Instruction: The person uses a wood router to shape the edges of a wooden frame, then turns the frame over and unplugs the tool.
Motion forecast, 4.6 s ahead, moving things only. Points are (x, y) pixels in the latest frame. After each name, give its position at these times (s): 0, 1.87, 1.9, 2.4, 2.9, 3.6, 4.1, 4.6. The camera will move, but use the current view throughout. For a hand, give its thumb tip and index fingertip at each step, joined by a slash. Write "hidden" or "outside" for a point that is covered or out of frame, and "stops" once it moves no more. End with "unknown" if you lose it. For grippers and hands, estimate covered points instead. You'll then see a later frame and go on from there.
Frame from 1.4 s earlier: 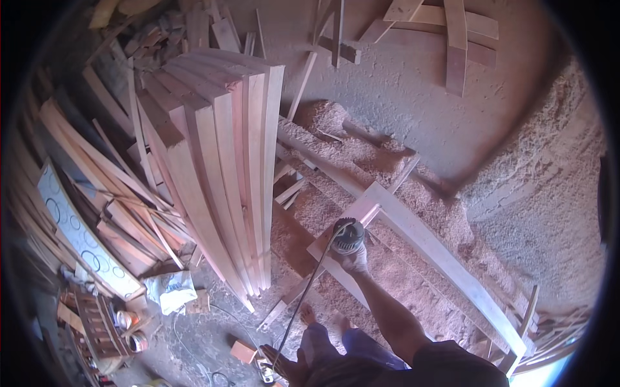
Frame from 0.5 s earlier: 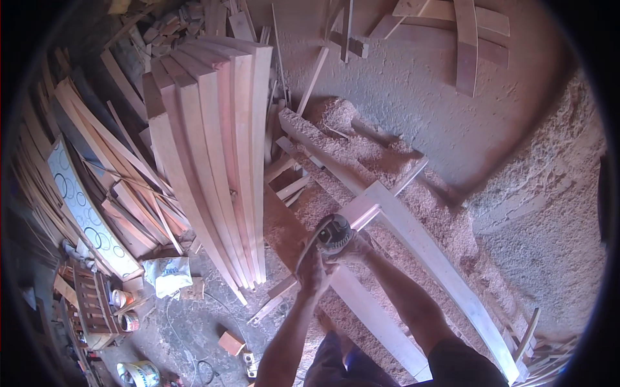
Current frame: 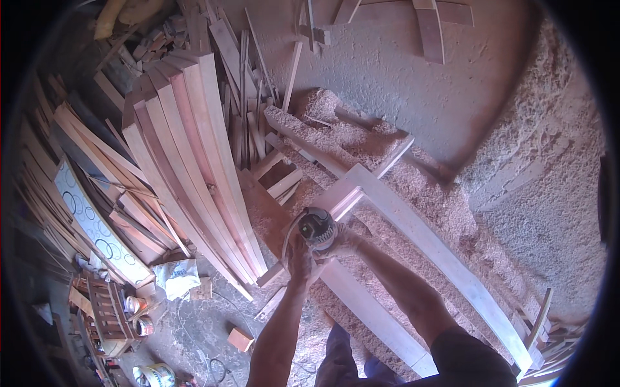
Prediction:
handheld corded wood router: (317, 230) (372, 291) (372, 289) (353, 272) (337, 251) (311, 222) (302, 215) (300, 218)
left hand: (331, 261)/(310, 228) (350, 297)/(342, 288) (350, 297)/(342, 287) (344, 295)/(328, 286) stops
right hand: (315, 258)/(309, 222) (365, 304)/(365, 283) (363, 305)/(363, 281) (343, 292)/(344, 264) (328, 271)/(330, 247) (306, 246)/(308, 224) (298, 240)/(303, 214) (296, 241)/(306, 212)

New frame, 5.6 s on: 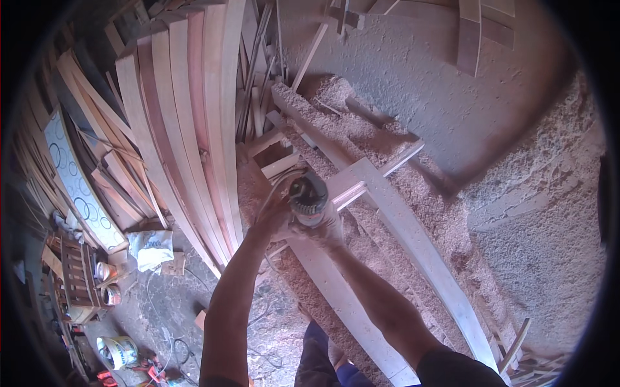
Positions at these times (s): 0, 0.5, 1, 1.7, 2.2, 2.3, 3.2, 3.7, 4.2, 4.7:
handheld corded wood router: (308, 197) (310, 216) (341, 280) (364, 317) (393, 351) (396, 357) (407, 385) (408, 377) (395, 363) (379, 346)
left hand: (308, 235)/(306, 195) (317, 249)/(305, 217) (343, 305)/(334, 276) (374, 342)/(367, 318) (398, 363)/(392, 346) (399, 365)/(394, 351) (393, 370)/(386, 364) (379, 363)/(374, 360) (375, 372)/(364, 361) (386, 375)/(364, 364)
right hand: (290, 225)/(310, 197) (304, 257)/(299, 221) (345, 316)/(338, 280) (365, 342)/(367, 304) (391, 371)/(393, 341) (392, 378)/(395, 348) outside/(410, 379) outside/(411, 366) (385, 375)/(397, 352) (374, 358)/(386, 335)

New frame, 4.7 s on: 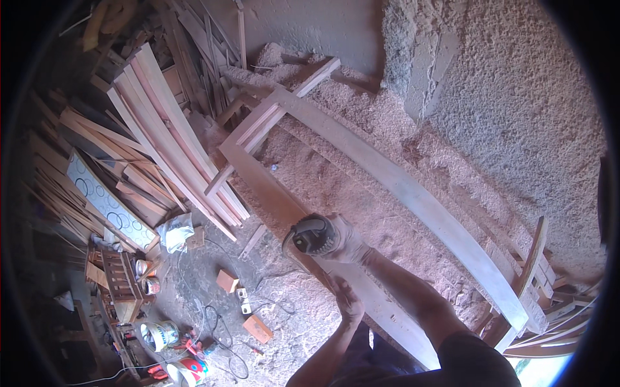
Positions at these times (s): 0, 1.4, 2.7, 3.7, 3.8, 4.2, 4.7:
handheld corded wood router: (317, 236) (263, 174) (303, 218) (365, 283) (369, 287) (389, 309) (421, 336)
left hand: (346, 283)/(325, 272) (323, 260)/(292, 248) (328, 248)/(312, 219) (388, 307)/(376, 283) (391, 309)/(378, 286) (408, 327)/(396, 305) (433, 348)/(426, 331)
right hand: (319, 254)/(316, 221) (270, 201)/(271, 170) (313, 245)/(306, 218) (376, 310)/(373, 284) (380, 315)/(377, 288) (399, 334)/(399, 306) (427, 359)/(424, 331)

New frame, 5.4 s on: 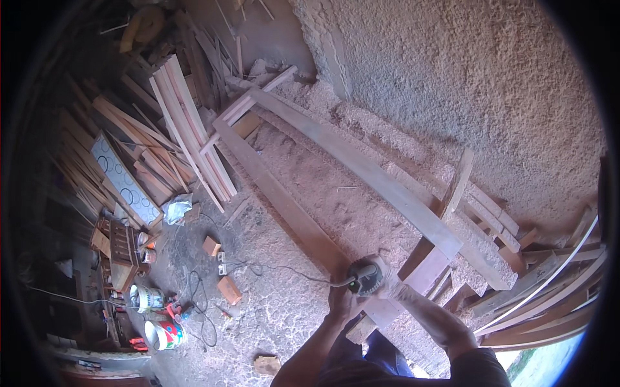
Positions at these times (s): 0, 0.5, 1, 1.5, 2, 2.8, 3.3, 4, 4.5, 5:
handheld corded wood router: (367, 276) (361, 275) (348, 257) (333, 244) (316, 227) (295, 204) (284, 193) (277, 184) (337, 248) (300, 211)
left hand: (366, 293)/(356, 273) (344, 268)/(332, 256) (333, 266)/(328, 258) (325, 263)/(313, 253) (326, 264)/(313, 254) (329, 266)/(315, 257) (330, 269)/(316, 261) (293, 211)/(272, 195) (346, 259)/(329, 240) (300, 213)/(302, 208)
right hand: (356, 295)/(356, 262) (353, 293)/(352, 260) (338, 275)/(336, 244) (326, 258)/(323, 234) (313, 244)/(310, 215) (294, 226)/(292, 195) (283, 215)/(285, 187) (279, 208)/(279, 179) (333, 270)/(326, 236) (300, 230)/(292, 209)

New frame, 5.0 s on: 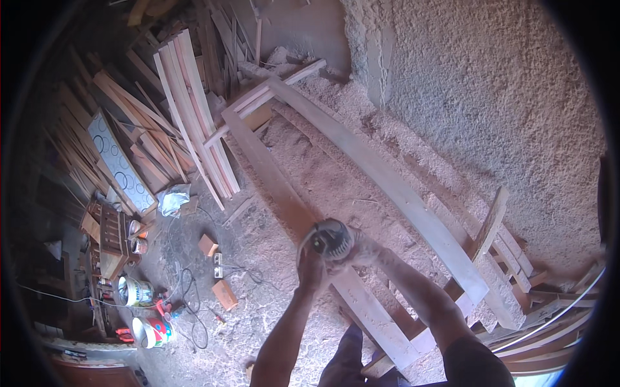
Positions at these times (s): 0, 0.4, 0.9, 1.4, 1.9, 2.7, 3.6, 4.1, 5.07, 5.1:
handheld corded wood router: (331, 241) (305, 200) (365, 280) (394, 314) (406, 325) (400, 329) (388, 313) (368, 287) (366, 253) (373, 248)
left hand: (330, 243)/(331, 234) (321, 228)/(310, 206) (358, 284)/(359, 273) (379, 315)/(383, 304) (398, 335)/(392, 320) (398, 337)/(384, 323) (372, 312)/(374, 303) (354, 287)/(359, 278) (376, 283)/(361, 252) (377, 282)/(363, 249)
right hand: (334, 269)/(323, 238) (309, 233)/(300, 208) (362, 309)/(353, 271) (390, 337)/(386, 306) (401, 350)/(394, 318) (397, 355)/(391, 318) (381, 339)/(378, 304) (364, 313)/(361, 277) (359, 282)/(366, 246) (365, 279)/(374, 244)

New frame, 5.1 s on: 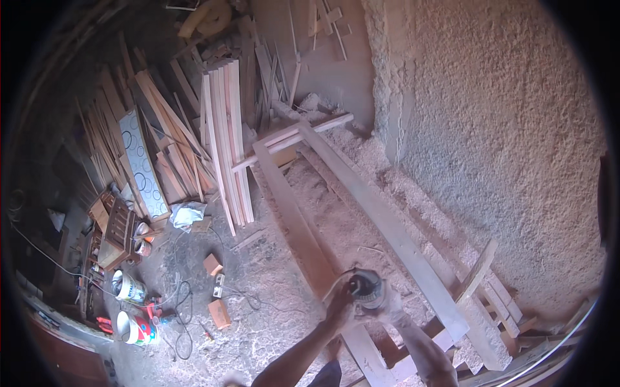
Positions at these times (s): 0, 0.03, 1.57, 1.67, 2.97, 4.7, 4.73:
handheld corded wood router: (366, 288) (373, 285) (344, 367) (334, 377) outside outside outside
long rectangular wooden frame: (356, 247) (356, 247) (354, 260) (360, 268) (387, 234) (381, 247) (378, 240)
left hand: (372, 316)/(362, 287) (372, 315)/(364, 284) (363, 189)/(363, 193) (366, 194)/(364, 198) (334, 128)/(335, 123) (310, 148)/(309, 155) (304, 139)/(304, 147)
right hand: (356, 313)/(367, 282) (362, 311)/(374, 282) (316, 360)/(341, 363) (302, 363)/(327, 371) outside (253, 384)/outside (253, 385)/outside

